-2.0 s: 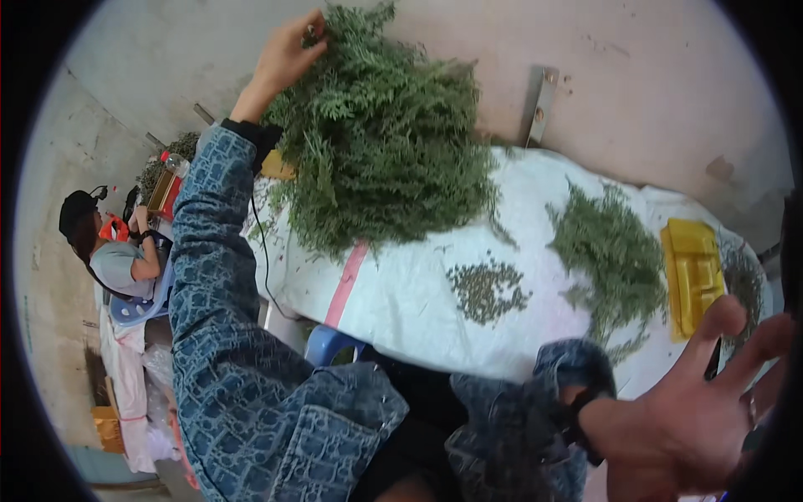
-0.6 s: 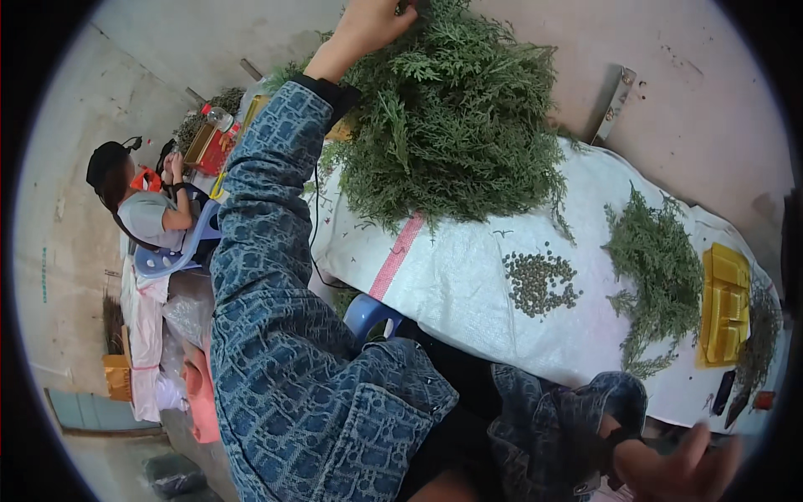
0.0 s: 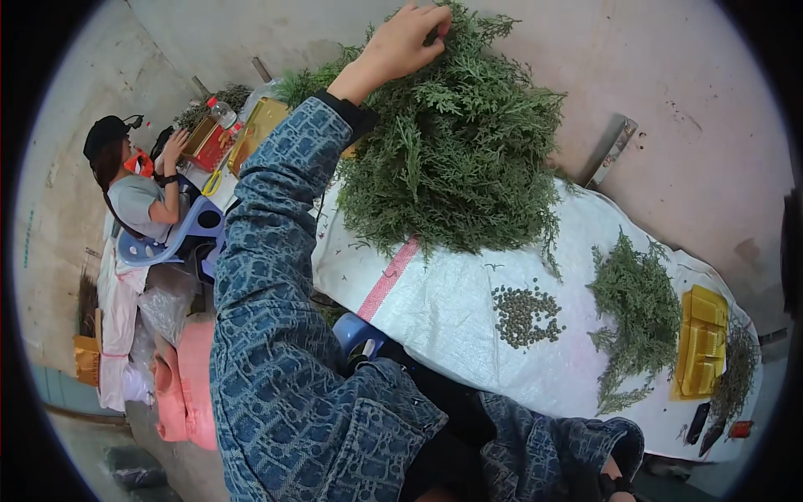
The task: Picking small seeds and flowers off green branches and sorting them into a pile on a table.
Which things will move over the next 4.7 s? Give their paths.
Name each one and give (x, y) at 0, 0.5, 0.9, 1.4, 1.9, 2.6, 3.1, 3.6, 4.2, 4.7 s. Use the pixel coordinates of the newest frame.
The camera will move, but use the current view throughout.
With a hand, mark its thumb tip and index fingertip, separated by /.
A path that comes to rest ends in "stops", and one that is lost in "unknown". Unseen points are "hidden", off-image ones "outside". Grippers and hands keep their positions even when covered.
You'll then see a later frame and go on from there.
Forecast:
bunch of green cypress branches: hidden hidden hidden (449, 27) (466, 18) (569, 31) (550, 251) (528, 264) (518, 296) (517, 289)
left hand: (440, 41)/(439, 29) (439, 44)/(437, 28) (421, 49)/(420, 10) (454, 132)/(417, 67) (464, 123)/(428, 48) (432, 108)/(394, 19) (532, 301)/(581, 216) (545, 280)/(560, 238) (521, 323)/(554, 303) (524, 316)/(554, 301)

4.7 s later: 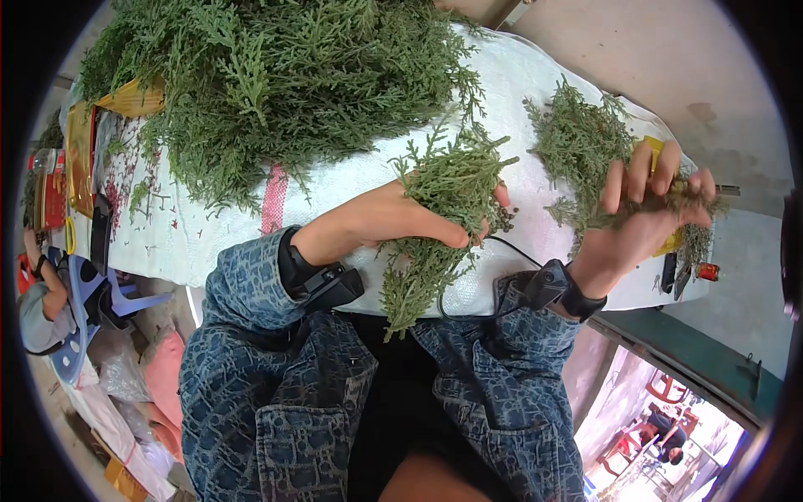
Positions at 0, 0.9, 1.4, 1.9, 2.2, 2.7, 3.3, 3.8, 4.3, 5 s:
bunch of green cypress branches: (445, 201) (439, 251) (470, 225) (467, 205) (459, 205) (455, 179) (447, 181) (441, 169) (489, 203) (453, 196)
left hand: (469, 239)/(503, 204) (459, 281)/(469, 254) (483, 268)/(496, 210) (478, 233)/(503, 192) (469, 230)/(507, 201) (488, 203)/(482, 142) (471, 190)/(487, 152) (482, 195)/(488, 145) (455, 194)/(513, 187) (460, 168)/(468, 111)
right hand: (716, 223)/(683, 175) (476, 240)/(460, 222) (558, 218)/(541, 179) (630, 196)/(644, 172) (628, 203)/(654, 176) (502, 233)/(532, 203) (593, 241)/(588, 202) (518, 237)/(521, 219) (488, 267)/(497, 209) (551, 214)/(552, 206)

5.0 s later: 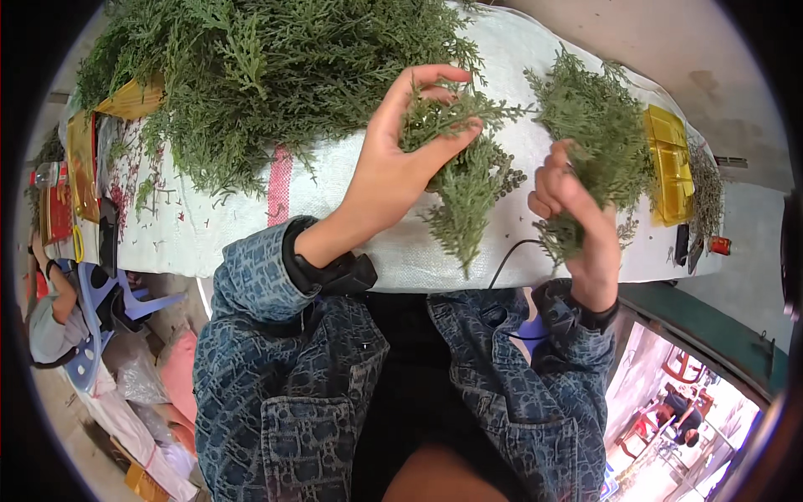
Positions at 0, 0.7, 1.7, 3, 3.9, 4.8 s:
bunch of green cypress branches: (458, 163) (478, 176) (490, 173) (514, 178) (481, 170) (472, 174)
left hand: (463, 135)/(466, 78) (484, 136)/(487, 99) (493, 185)/(489, 144) (489, 218)/(513, 110) (496, 183)/(507, 160) (488, 153)/(510, 123)
right hand: (558, 175)/(559, 169) (511, 190)/(524, 156) (492, 216)/(507, 155) (513, 227)/(512, 167) (588, 184)/(612, 138) (550, 178)/(558, 151)

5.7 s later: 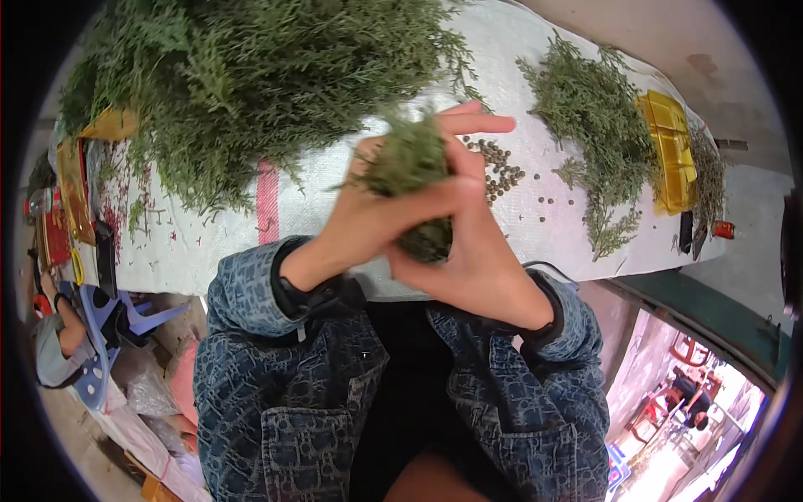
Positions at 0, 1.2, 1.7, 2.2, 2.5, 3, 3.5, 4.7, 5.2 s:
bunch of green cypress branches: (414, 176) (411, 180) (402, 177) (410, 192) (411, 188) (422, 189) (418, 183) (409, 188) (405, 176)
left hand: (474, 186)/(476, 161) (449, 173)/(449, 170) (445, 168)/(448, 159) (440, 187)/(443, 162) (443, 183)/(446, 160) (445, 174)/(445, 164) (448, 177)/(442, 161) (434, 184)/(445, 158) (459, 167)/(455, 158)
right hand: (399, 253)/(409, 172) (489, 152)/(477, 143) (482, 175)/(486, 154) (472, 176)/(475, 158) (473, 171)/(477, 153) (466, 166)/(468, 150) (465, 164)/(468, 147) (469, 172)/(470, 156) (473, 175)/(471, 144)

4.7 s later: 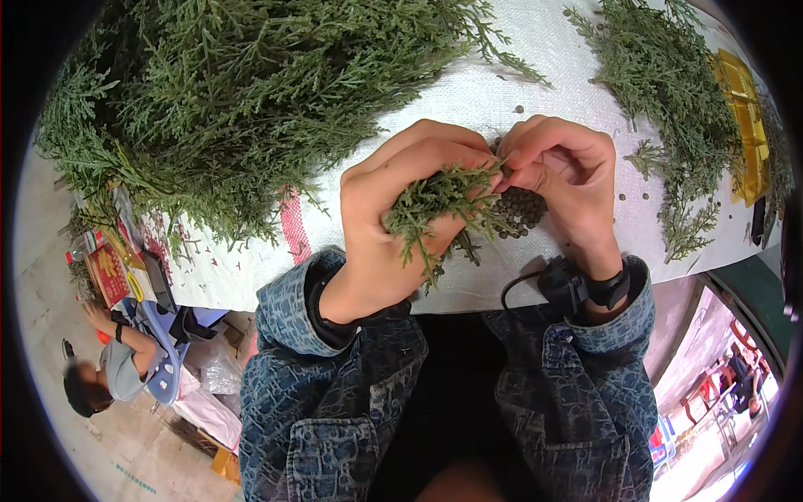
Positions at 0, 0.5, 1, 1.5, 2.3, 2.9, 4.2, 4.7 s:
bunch of green cypress branches: (437, 205) (427, 195) (442, 213) (430, 216) (407, 222) (462, 218) (443, 241) (444, 231)
small green cypress sprig: hidden hidden hidden (526, 192) (596, 168) (574, 137) hidden hidden
left hand: (468, 194)/(477, 162) (493, 177)/(489, 162) (492, 164)/(502, 149) (452, 136)/(477, 138) (434, 137)/(436, 164) (522, 236)/(513, 175) (498, 223)/(503, 187) (496, 214)/(500, 177)
right hand: (510, 175)/(508, 157) (512, 185)/(507, 145) (498, 177)/(508, 150) (573, 127)/(550, 116) (667, 97)/(643, 86) (655, 149)/(605, 115) unknown

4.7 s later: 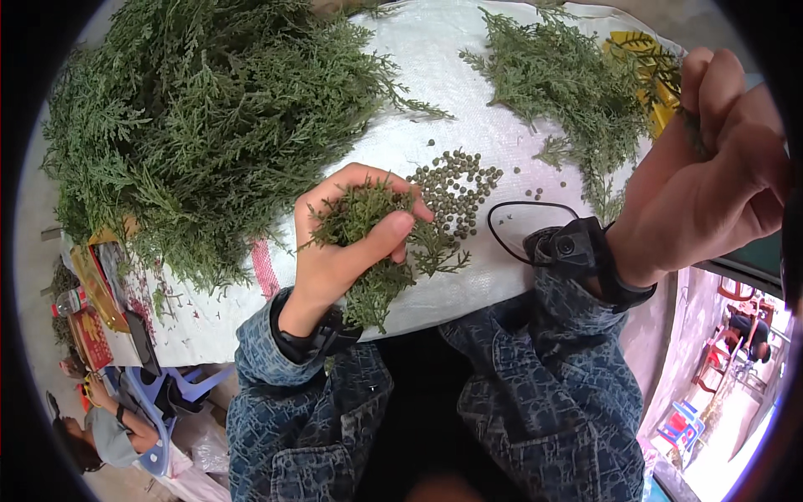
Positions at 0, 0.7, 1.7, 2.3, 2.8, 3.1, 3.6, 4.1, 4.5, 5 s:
bunch of green cypress branches: (370, 236) (383, 252) (384, 246) (368, 243) (371, 238) (371, 240) (374, 241) (370, 239) (367, 240) (361, 240)
small green cypress sprig: (665, 82) (730, 152) (685, 137) (615, 270) (533, 361) (553, 380) (585, 308) (602, 253) (610, 221) (587, 184)
left hand: (405, 214)/(405, 189) (384, 212)/(382, 192) (389, 197)/(394, 182) (389, 185)/(402, 182) (388, 180)/(401, 173) (388, 183)/(402, 172) (390, 180)/(407, 172) (395, 182)/(408, 181) (376, 177)/(391, 166) (351, 166)/(364, 159)
right hand: (763, 205)/(743, 133) (778, 215)/(766, 161) (738, 160)/(721, 122) (695, 90)/(672, 66) (703, 454)/(683, 440) (711, 465)/(695, 458) unknown

